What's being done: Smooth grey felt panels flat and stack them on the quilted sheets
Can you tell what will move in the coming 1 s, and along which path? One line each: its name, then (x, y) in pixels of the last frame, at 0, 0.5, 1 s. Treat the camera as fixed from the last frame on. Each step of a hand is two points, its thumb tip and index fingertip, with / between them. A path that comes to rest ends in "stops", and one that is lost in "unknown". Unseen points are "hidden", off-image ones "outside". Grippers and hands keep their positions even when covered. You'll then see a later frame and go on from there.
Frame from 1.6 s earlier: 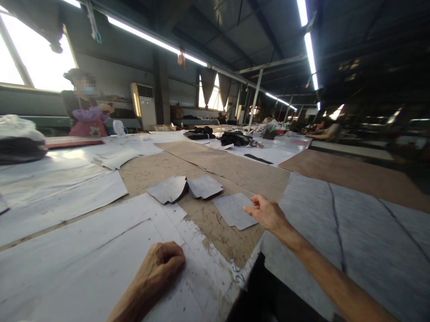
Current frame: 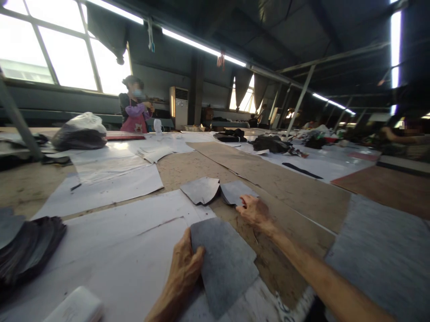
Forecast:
left hand: (199, 248)/(202, 235) (189, 243)/(182, 224) (222, 273)/(227, 246)

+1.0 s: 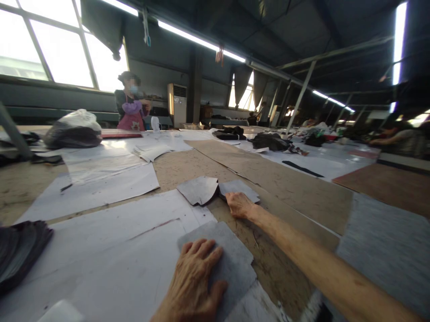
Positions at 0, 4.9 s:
notched grey felt panel: (222, 264) (201, 238)
small stack of grey felt pieces: (239, 191) (207, 195)

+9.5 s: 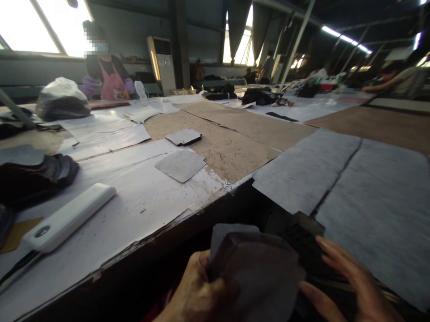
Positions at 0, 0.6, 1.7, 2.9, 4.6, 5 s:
thick bundle of grey and maroon felt panels: (255, 273) (245, 267) (233, 265) (229, 264) (221, 200) (215, 205)
left hand: (242, 287)/(243, 286) (220, 253)/(223, 239) (209, 251)/(209, 237) (210, 257)/(211, 243) (203, 203)/(205, 199) (206, 205)/(207, 192)
right hand: (303, 276)/(318, 243) (270, 253)/(266, 244) (253, 250)/(243, 246) (245, 253)/(238, 244) (244, 198)/(232, 194) (237, 199)/(236, 192)

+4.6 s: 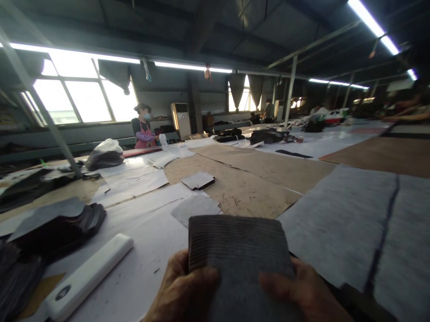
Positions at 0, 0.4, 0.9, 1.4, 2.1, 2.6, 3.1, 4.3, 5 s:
thick bundle of grey and maroon felt panels: (239, 267) (232, 271) (230, 272) (234, 275) (234, 275) (234, 277) (235, 278) (242, 286) hidden
left hand: (219, 270)/(221, 264) (223, 273)/(223, 254) (218, 280)/(223, 259) (217, 273)/(215, 273) (216, 262)/(217, 259) (218, 264)/(218, 257) (218, 268)/(217, 258) (221, 287)/(217, 291) (178, 237)/(173, 227)
right hand: (263, 268)/(250, 259) (257, 264)/(255, 254) (258, 262)/(255, 247) (269, 242)/(259, 238) (267, 264)/(262, 257) (261, 268)/(260, 264) (259, 267)/(257, 264) (259, 279)/(254, 264) (211, 232)/(220, 224)

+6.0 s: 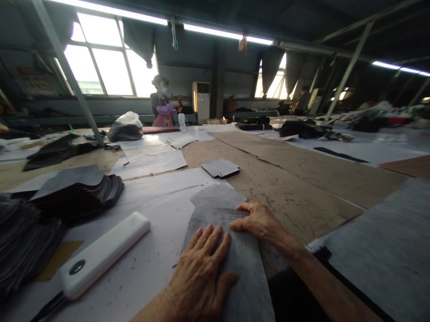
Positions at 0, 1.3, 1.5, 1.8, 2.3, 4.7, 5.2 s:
left hand: (235, 278)/(232, 235) outside outside outside unknown
right hand: (233, 223)/(234, 211) outside outside unknown

